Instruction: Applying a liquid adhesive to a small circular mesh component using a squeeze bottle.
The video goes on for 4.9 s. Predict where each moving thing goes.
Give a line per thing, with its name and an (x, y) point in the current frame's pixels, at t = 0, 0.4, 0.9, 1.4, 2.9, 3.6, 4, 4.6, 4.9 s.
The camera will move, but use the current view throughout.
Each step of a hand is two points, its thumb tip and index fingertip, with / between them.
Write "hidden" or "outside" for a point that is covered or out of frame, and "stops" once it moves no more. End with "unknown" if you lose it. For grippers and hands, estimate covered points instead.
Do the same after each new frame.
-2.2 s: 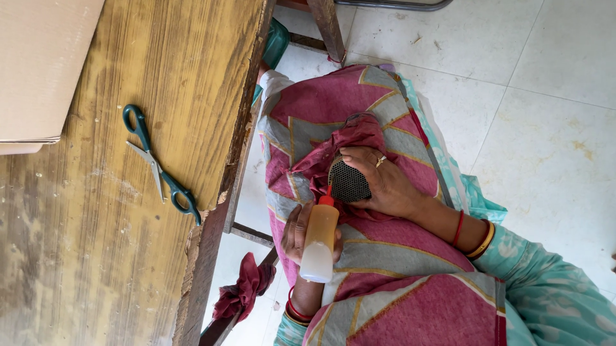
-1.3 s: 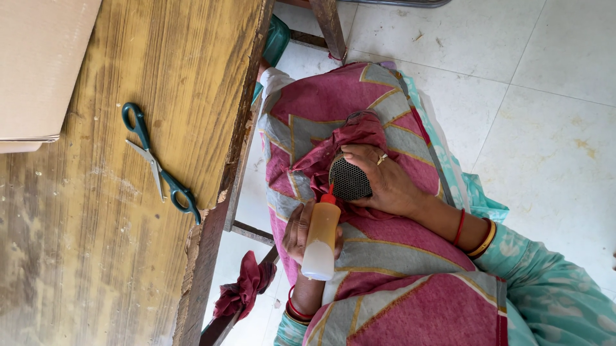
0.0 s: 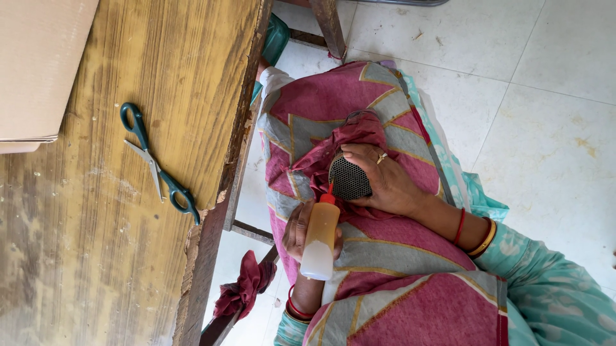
left hand: (339, 224)/(315, 204) (332, 232)/(313, 210) (337, 229)/(313, 207) (339, 233)/(318, 209) (338, 235)/(318, 215) (338, 240)/(317, 217) (341, 243)/(317, 219) (341, 234)/(314, 211) (342, 239)/(314, 212)

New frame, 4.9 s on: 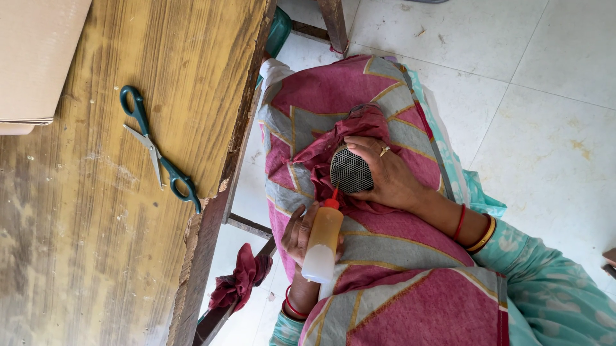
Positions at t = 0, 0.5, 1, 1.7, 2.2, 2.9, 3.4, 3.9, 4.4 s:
squeeze bottle of amber glue with red nozzle: (322, 240) (323, 241) (322, 241) (314, 240) (318, 224) (318, 228) stops
left hand: (343, 233)/(315, 206) (342, 234)/(319, 210) (342, 234)/(319, 210) (335, 231)/(310, 206) (337, 212)/(308, 189) (337, 217)/(312, 194) stops

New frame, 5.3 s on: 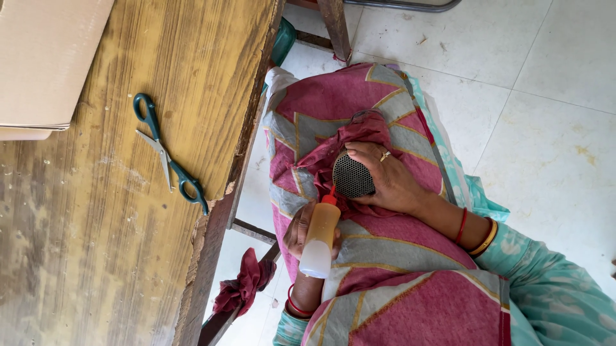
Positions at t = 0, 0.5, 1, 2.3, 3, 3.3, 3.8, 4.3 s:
left hand: (338, 224)/(312, 202) (338, 226)/(311, 205) (338, 226)/(312, 206) (336, 233)/(311, 210) (342, 237)/(316, 214) (342, 234)/(318, 216) (341, 237)/(317, 215) (334, 231)/(307, 205)

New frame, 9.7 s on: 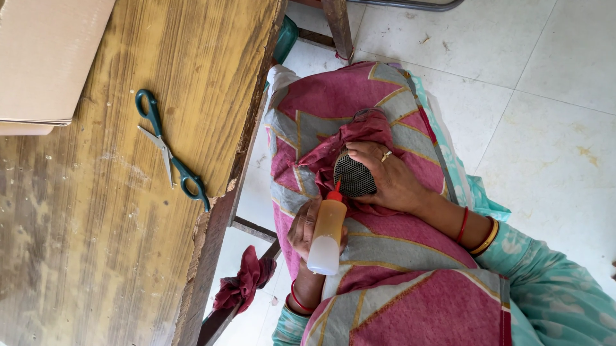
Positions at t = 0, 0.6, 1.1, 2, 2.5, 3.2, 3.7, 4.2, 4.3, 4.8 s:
squeeze bottle of amber glue with red nozzle: (327, 234) (325, 235) (321, 235) (323, 235) (322, 240) stops
left hand: (344, 221)/(317, 197) (342, 223)/(315, 202) (338, 223)/(312, 202) (340, 223)/(313, 202) (341, 227)/(313, 205) (341, 229)/(314, 207) (340, 229)/(313, 206) (340, 231)/(312, 208) stops

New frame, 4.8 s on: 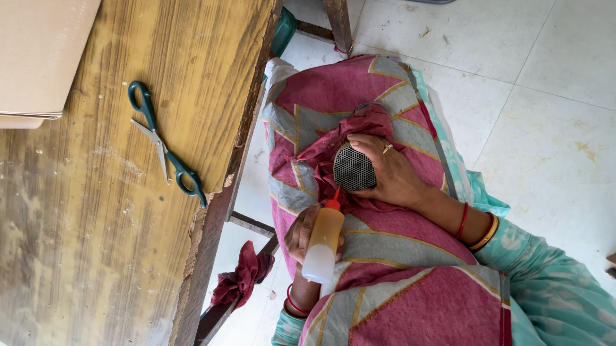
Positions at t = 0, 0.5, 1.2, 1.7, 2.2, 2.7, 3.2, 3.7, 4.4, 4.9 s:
squeeze bottle of amber glue with red nozzle: (323, 241) (322, 244) (318, 241) (327, 228) (329, 227) (332, 227) (336, 224) (268, 225) (329, 268) (337, 274)
round metal mesh component: (355, 167) (356, 169) (356, 169) (356, 171) (357, 169) (357, 169) (358, 168) (357, 171) (361, 184) (358, 176)
left hand: (343, 229)/(316, 207) (344, 232)/(315, 208) (341, 230)/(312, 205) (344, 214)/(315, 192) (346, 214)/(318, 192) (351, 215)/(324, 192) (353, 210)/(326, 190) (262, 232)/(285, 208) (357, 257)/(318, 219) (364, 254)/(323, 230)
right hand: (351, 194)/(355, 144) (350, 194)/(355, 144) (351, 195)/(355, 146) (351, 195)/(353, 152) (353, 195)/(354, 152) (354, 195)/(352, 150) (354, 195)/(354, 150) (340, 200)/(378, 144) (341, 209)/(394, 156) (340, 203)/(365, 139)

